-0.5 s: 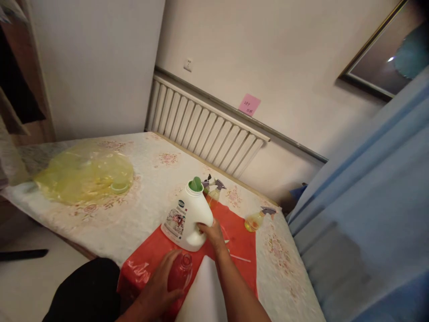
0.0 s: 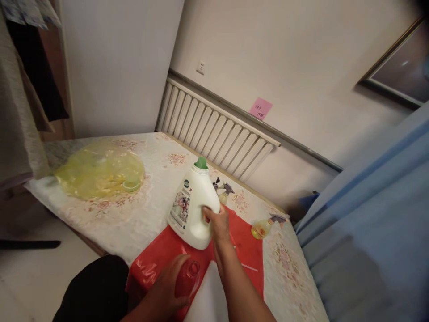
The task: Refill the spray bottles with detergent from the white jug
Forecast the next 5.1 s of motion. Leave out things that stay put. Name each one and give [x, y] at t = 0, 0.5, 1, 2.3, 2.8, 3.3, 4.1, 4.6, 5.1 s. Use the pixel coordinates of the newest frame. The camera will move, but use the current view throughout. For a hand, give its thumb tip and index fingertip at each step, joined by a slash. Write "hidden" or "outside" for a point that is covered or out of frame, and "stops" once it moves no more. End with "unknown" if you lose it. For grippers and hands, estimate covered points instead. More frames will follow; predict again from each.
white detergent jug: [194, 207] [244, 221] [255, 260] [246, 275] [245, 273] [244, 272] [243, 268] stops
pink translucent bottle: [187, 278] [196, 252] [207, 237] [207, 243] stops
left hand: [180, 298]/[187, 257] [193, 265]/[195, 234] [203, 244]/[209, 224] [204, 253]/[211, 230] [206, 252]/[211, 230] [206, 251]/[212, 230] [206, 250]/[211, 231] [204, 252]/[211, 230] [203, 252]/[211, 230]
right hand: [204, 207]/[207, 207] [261, 223]/[266, 226] [273, 263]/[276, 264] [270, 272]/[261, 261] [266, 267]/[259, 257] [265, 266]/[258, 257] [263, 261]/[255, 254] stops

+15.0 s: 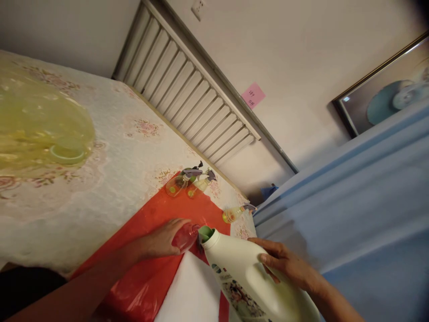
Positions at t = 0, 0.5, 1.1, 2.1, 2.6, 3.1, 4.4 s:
white detergent jug: [252, 276] [252, 276] [252, 276] [246, 275] [231, 221] [203, 199] [178, 210]
pink translucent bottle: [185, 236] [185, 236] [185, 237] [186, 237] [186, 237] [188, 241] [190, 263]
right hand: [259, 255]/[244, 245] [258, 255]/[244, 246] [258, 255]/[243, 246] [260, 268]/[254, 257] [247, 229]/[245, 222] [221, 212]/[221, 203] [211, 240]/[212, 232]

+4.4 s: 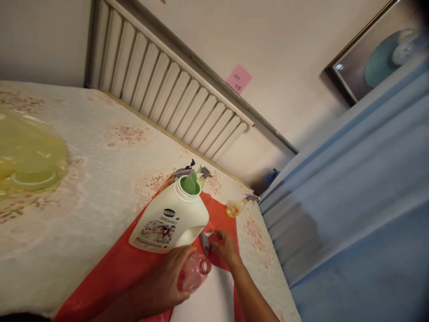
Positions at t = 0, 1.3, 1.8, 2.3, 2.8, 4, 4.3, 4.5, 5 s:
grey spray head with tube: [207, 241] [248, 235] [217, 255] [213, 260] [213, 260] [213, 259] [214, 260] [212, 259] [211, 258]
right hand: [214, 242]/[214, 233] [241, 250]/[242, 234] [207, 269]/[210, 254] [203, 272]/[204, 255] [199, 269]/[205, 258] [201, 269]/[203, 256] [199, 267]/[203, 257] [198, 266]/[202, 255] [196, 266]/[201, 254]

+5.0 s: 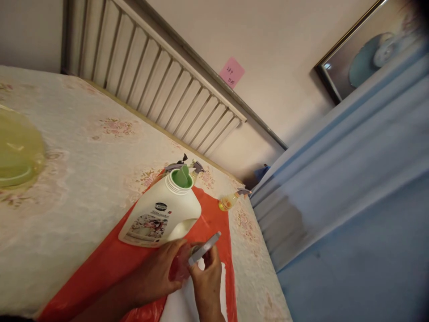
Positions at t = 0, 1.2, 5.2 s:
yellow spray bottle: [194, 173] [194, 173] [215, 198]
left hand: [178, 277]/[192, 245] [179, 275]/[189, 244] [175, 273]/[187, 252]
right hand: [188, 258]/[193, 247] [190, 258]/[189, 249] [221, 195]/[220, 200]

